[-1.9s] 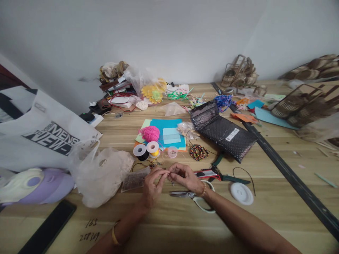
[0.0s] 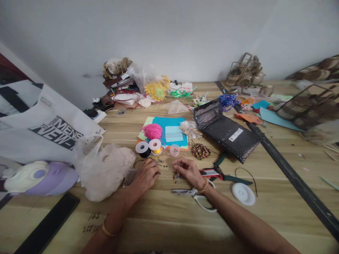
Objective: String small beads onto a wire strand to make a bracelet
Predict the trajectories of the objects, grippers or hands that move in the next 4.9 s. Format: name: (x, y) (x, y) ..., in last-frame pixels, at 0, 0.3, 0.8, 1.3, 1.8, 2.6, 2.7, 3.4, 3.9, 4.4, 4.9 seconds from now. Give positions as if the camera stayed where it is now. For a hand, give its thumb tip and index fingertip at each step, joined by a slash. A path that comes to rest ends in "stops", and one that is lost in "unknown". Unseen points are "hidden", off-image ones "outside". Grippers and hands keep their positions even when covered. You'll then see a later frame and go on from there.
left hand: (158, 172)/(160, 176) (159, 173)/(160, 176) (160, 172)/(161, 176) (167, 170)/(167, 170) (167, 169)/(167, 170) (170, 172)/(170, 172) stops
right hand: (173, 167)/(173, 166) (176, 162)/(177, 161) (177, 161)/(177, 161) (173, 167)/(173, 169) (171, 171)/(172, 175) (172, 174)/(173, 177) (172, 174)/(173, 177) (171, 173)/(173, 176) (172, 173)/(173, 172) stops

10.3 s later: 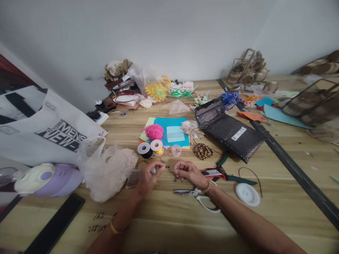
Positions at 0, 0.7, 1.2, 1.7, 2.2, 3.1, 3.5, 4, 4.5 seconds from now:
small clear plastic bead bag: (134, 179) (147, 178) (148, 178) (147, 178) (146, 177) (148, 172) (149, 170) (149, 172) (142, 177)
left hand: (164, 167)/(163, 169) (158, 168)/(157, 165) (157, 169)/(158, 165) (154, 164)/(157, 161) (143, 182)/(147, 167) (141, 179)/(146, 164) (142, 177)/(147, 162) (143, 179)/(147, 163) (158, 181)/(159, 163)

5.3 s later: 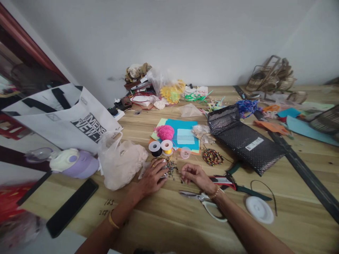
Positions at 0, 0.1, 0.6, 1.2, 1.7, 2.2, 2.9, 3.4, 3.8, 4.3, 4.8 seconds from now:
left hand: (165, 177)/(170, 172) (166, 178)/(170, 173) (170, 171)/(172, 171) (170, 170)/(171, 173) (173, 169)/(174, 172) (180, 167)/(180, 167) (180, 170)/(180, 168) stops

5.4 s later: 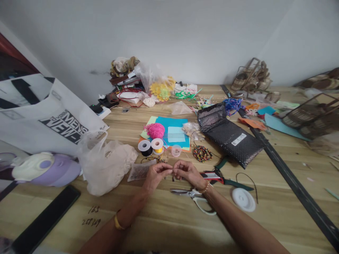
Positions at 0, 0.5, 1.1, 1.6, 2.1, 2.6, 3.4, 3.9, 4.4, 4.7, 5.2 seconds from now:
left hand: (173, 171)/(172, 169) (171, 170)/(172, 171) (169, 169)/(171, 172) (169, 170)/(171, 173) (170, 172)/(171, 174) (170, 171)/(171, 173) (172, 172)/(171, 175) (172, 172)/(171, 175) (171, 172)/(169, 175) (172, 171)/(169, 175) (167, 167)/(168, 167)

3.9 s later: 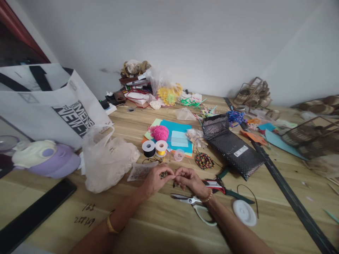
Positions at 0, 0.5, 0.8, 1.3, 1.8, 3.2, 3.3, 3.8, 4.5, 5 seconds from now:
left hand: (176, 175)/(174, 178) (175, 175)/(172, 178) (175, 175)/(172, 179) (170, 170)/(171, 170) (167, 170)/(170, 170) (164, 172)/(170, 171) (164, 172)/(169, 171) (164, 169)/(168, 170) (166, 169)/(168, 172) (170, 169)/(171, 170)

